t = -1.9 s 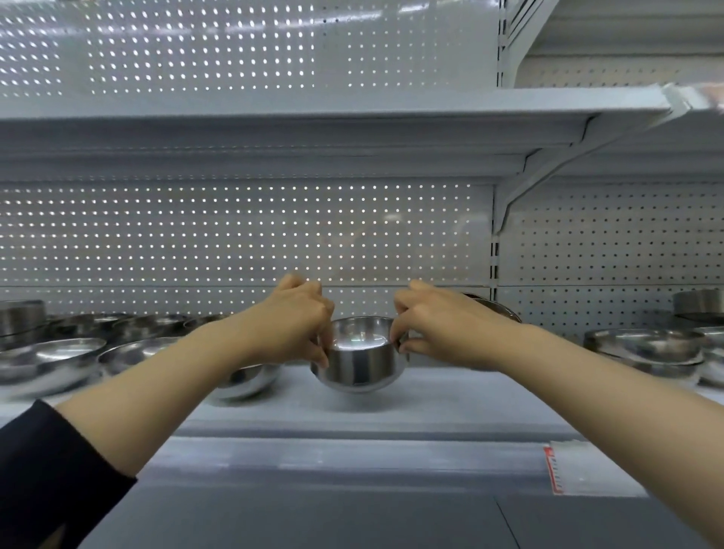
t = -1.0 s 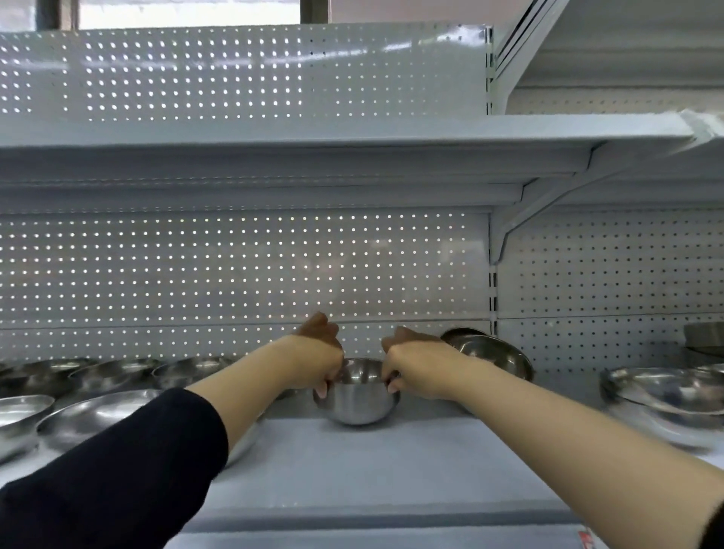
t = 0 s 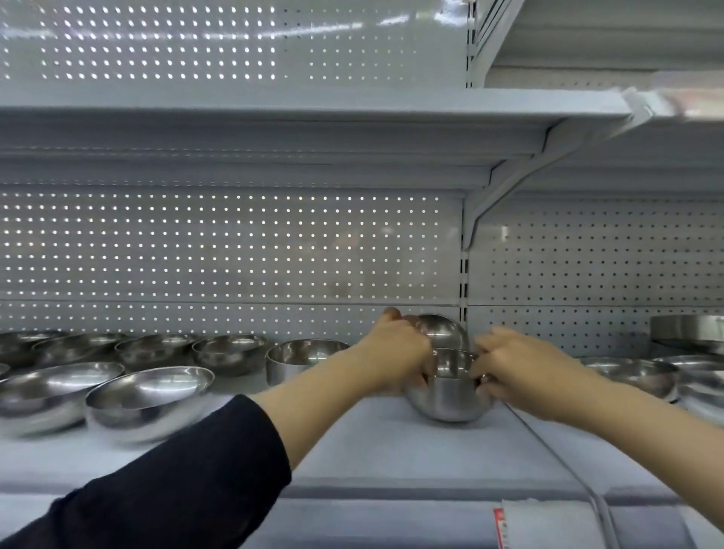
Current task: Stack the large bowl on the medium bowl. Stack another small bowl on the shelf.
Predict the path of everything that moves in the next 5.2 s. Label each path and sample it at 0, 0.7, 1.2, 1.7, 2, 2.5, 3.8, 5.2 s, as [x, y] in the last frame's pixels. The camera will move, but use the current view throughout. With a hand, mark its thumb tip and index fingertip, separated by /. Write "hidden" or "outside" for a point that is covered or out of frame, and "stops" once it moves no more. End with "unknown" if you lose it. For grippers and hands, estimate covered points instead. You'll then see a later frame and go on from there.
straight-sided steel bowl: [449, 387] [260, 426] [272, 412] stops
small steel bowl: [439, 333] [439, 333] [439, 333] [448, 345] [435, 343] [432, 358] [406, 361] [406, 361]
pair of nested round steel bowls: [628, 380] [628, 380] [628, 380] [628, 380] [628, 380] hidden [623, 398] [604, 385]
left hand: [417, 368]/[420, 366] [231, 428]/[242, 406] [254, 384]/[288, 358] [434, 329]/[430, 319] [421, 353]/[421, 349] [425, 356]/[412, 351] [618, 395]/[604, 384] [561, 387]/[548, 365]
right hand: [472, 385]/[466, 383] [282, 421]/[287, 408] [341, 379]/[330, 352] [479, 335]/[466, 315] [471, 351]/[456, 347] [463, 352]/[455, 350] [667, 395]/[651, 387] [647, 402]/[654, 387]

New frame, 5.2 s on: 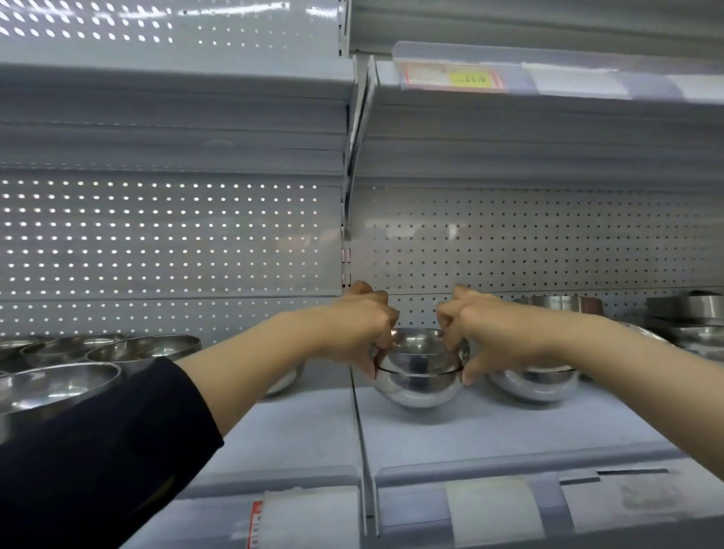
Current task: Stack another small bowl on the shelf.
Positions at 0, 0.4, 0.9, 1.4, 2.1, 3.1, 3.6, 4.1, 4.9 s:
pair of nested round steel bowls: [420, 368] [254, 393] [249, 400] stops
pair of nested round steel bowls: [535, 376] [535, 376] [535, 376] [542, 368] [559, 367] [442, 345] [461, 336] stops
round shiny steel bowl: hidden [638, 366] [638, 366] [638, 366] [638, 366] [638, 366] [638, 366] [651, 371] [476, 380]
left hand: [383, 372]/[376, 351] [206, 413]/[217, 384] [289, 331]/[333, 316] [551, 357]/[545, 333] [534, 378]/[520, 355] [383, 367]/[374, 345] [445, 318]/[471, 292] [637, 376]/[647, 360] [480, 404]/[463, 391]
right hand: [453, 383]/[460, 367] [288, 408]/[299, 389] [408, 341]/[391, 307] [578, 350]/[568, 342] [575, 363]/[550, 343] [447, 357]/[459, 342] [518, 296]/[496, 273] [679, 366]/[660, 350] [529, 401]/[524, 389]

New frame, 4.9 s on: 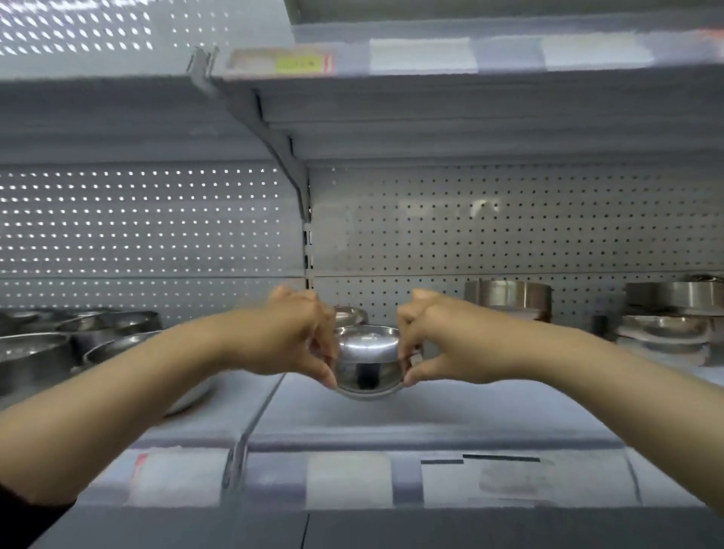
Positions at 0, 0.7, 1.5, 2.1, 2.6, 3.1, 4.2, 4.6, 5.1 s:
round shiny steel bowl: [366, 361] [319, 391] stops
pair of nested straight-sided steel bowls: [509, 303] [509, 303] [513, 318] [511, 317] [507, 319] [447, 319] [426, 316] stops
pair of nested round steel bowls: [664, 340] [664, 340] [664, 340] [664, 340] [664, 340] hidden [654, 344] [650, 342] [640, 342]
left hand: [345, 383]/[338, 371] [280, 383]/[316, 363] [497, 317]/[499, 284] [491, 313]/[480, 299] [484, 329]/[481, 301] [425, 329]/[421, 299] [657, 332]/[640, 322] [651, 344]/[635, 329] [632, 357]/[617, 330]
right hand: [391, 384]/[397, 372] [384, 370]/[370, 343] [537, 307]/[524, 291] [535, 311]/[543, 301] [541, 326]/[535, 308] [481, 327]/[490, 300] [705, 324]/[686, 324] [701, 329]/[684, 324] [714, 350]/[677, 327]

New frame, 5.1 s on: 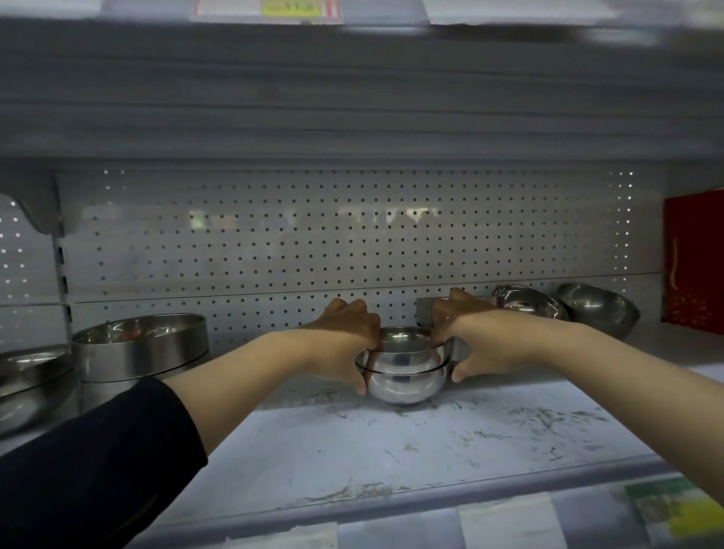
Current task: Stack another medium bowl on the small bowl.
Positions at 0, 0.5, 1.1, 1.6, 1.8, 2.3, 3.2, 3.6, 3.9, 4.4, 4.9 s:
pair of nested round steel bowls: [404, 367] [334, 362] [103, 441] [119, 436] [119, 436] [119, 436] [119, 436] [119, 436] [119, 436] [119, 436] hidden
pair of nested brushed steel bowls: [432, 315] [432, 315] [432, 315] [432, 315] [432, 315] [432, 315] [472, 327] [445, 326] [347, 352] [308, 364] [296, 365]
left hand: [373, 389]/[371, 356] [292, 390]/[286, 361] outside/[15, 467] [161, 335]/[208, 315] [374, 305]/[392, 277] [453, 322]/[455, 285] [436, 342]/[433, 312] [415, 337]/[416, 308] [314, 365]/[320, 320] [269, 354]/[291, 336] [524, 303]/[532, 280]
right hand: [445, 377]/[424, 350] [368, 377]/[365, 359] [118, 465]/[138, 437] [306, 330]/[287, 300] [462, 300]/[447, 280] [495, 310]/[471, 288] [495, 333]/[479, 313] [472, 336]/[456, 314] [387, 361]/[391, 331] [355, 362]/[345, 334] [592, 309]/[575, 293]

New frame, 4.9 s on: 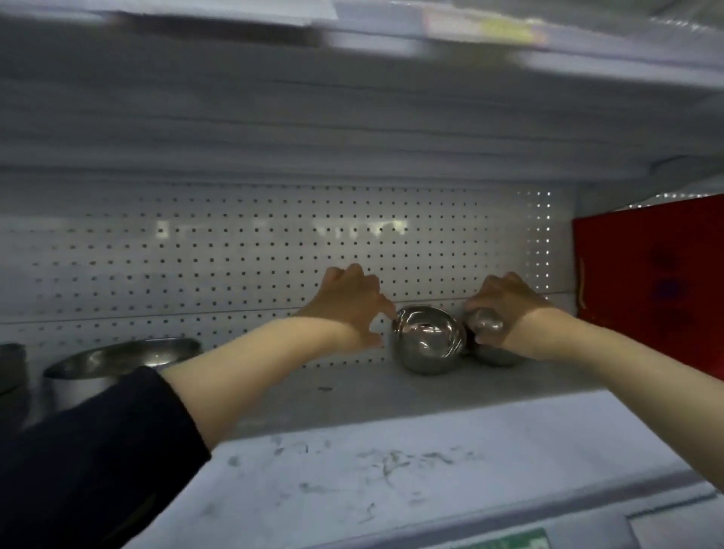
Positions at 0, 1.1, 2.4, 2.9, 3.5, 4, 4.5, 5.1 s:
small brushed steel bowl: [428, 340] [327, 368] [284, 396] [284, 396] [284, 396] [284, 396] [286, 405] [286, 403]
small brushed steel bowl: [493, 337] [493, 337] [503, 335] [474, 339] [433, 390] [425, 399] stops
left hand: [388, 331]/[403, 306] [301, 382]/[287, 372] [486, 344]/[479, 329] [470, 355]/[453, 339] [419, 406]/[407, 385] [283, 473]/[284, 380] [252, 403]/[262, 378] [258, 409]/[252, 389]
right hand: [468, 336]/[455, 318] [359, 363]/[357, 363] [529, 349]/[508, 331] [502, 344]/[504, 343] [469, 390]/[460, 385] [331, 486]/[317, 399] [318, 408]/[302, 376] [316, 392]/[316, 388]

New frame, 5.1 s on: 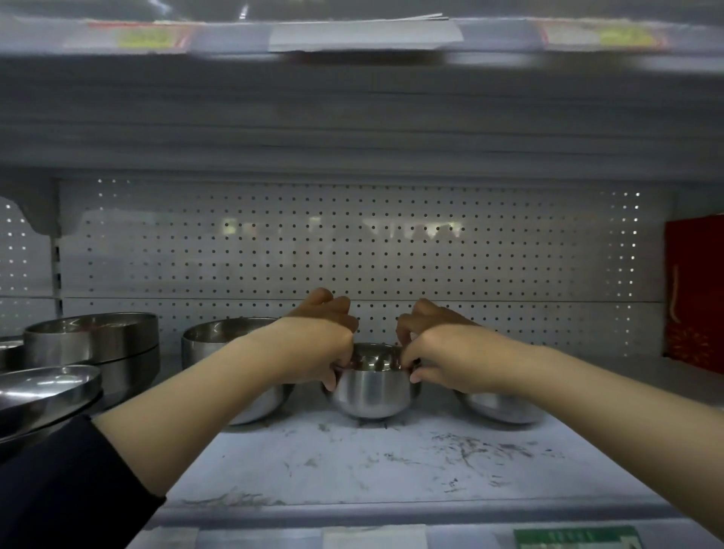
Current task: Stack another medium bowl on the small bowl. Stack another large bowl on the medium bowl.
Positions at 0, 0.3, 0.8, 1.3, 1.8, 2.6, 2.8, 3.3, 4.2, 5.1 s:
pair of nested brushed steel bowls: [235, 368] [235, 368] [235, 368] [235, 368] [235, 368] [248, 369] [281, 335] [475, 261] [503, 310] hidden
small brushed steel bowl: [371, 381] [431, 317] [506, 336] [505, 351] [500, 352] [500, 352] [500, 352] [500, 352] [500, 352] hidden
left hand: [348, 384]/[341, 366] [402, 324]/[403, 308] [474, 340]/[470, 327] [479, 356]/[473, 339] [251, 355]/[281, 298] [203, 376]/[212, 345] [242, 339]/[254, 311] [436, 268]/[441, 237] [460, 306]/[470, 273] outside
right hand: [401, 374]/[399, 370] [472, 314]/[459, 306] [548, 334]/[533, 323] [548, 354]/[537, 341] [373, 337]/[351, 293] [278, 375]/[278, 338] [313, 344]/[305, 306] [517, 270]/[507, 227] [551, 315]/[529, 270] [39, 425]/[31, 374]

